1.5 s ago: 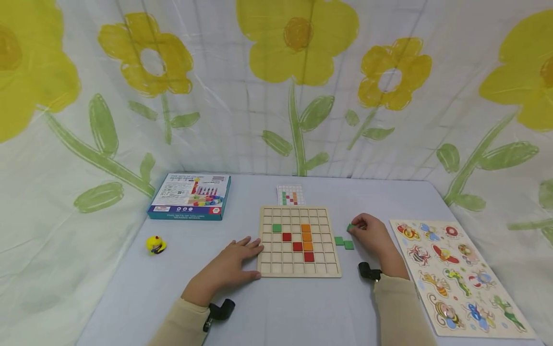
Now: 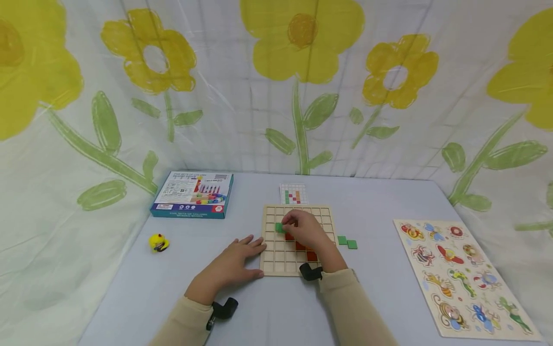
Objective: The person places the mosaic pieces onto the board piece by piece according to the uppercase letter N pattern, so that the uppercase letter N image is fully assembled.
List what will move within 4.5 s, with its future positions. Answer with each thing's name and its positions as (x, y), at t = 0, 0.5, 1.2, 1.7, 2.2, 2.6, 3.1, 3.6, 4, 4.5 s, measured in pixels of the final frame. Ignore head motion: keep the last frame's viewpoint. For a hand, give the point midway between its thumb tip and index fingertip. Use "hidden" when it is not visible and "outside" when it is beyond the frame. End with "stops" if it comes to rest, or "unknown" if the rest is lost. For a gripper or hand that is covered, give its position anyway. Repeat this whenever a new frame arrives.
green square mosaic tile: (352, 244) (352, 244) (352, 244) (352, 244) (352, 244) (352, 244) (354, 242) (352, 234) (313, 232) (283, 239)
right hand: (279, 226) (275, 231) (276, 235) (292, 225) (338, 227) (347, 243) (350, 243) (348, 233) (309, 231) (280, 238)

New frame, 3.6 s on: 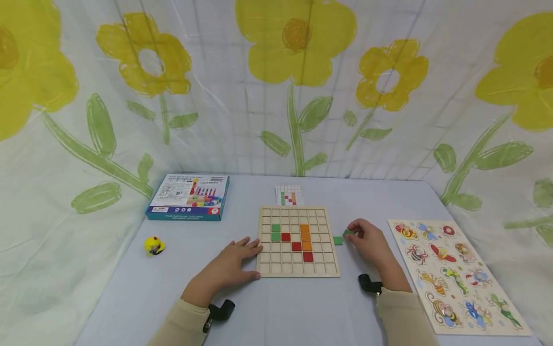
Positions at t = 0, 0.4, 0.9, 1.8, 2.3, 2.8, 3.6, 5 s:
green square mosaic tile: (347, 235) (308, 233) (279, 240) (276, 246) stops
right hand: (343, 234) (305, 232) (276, 239) (273, 246) (275, 245) (322, 226) (333, 242) unknown

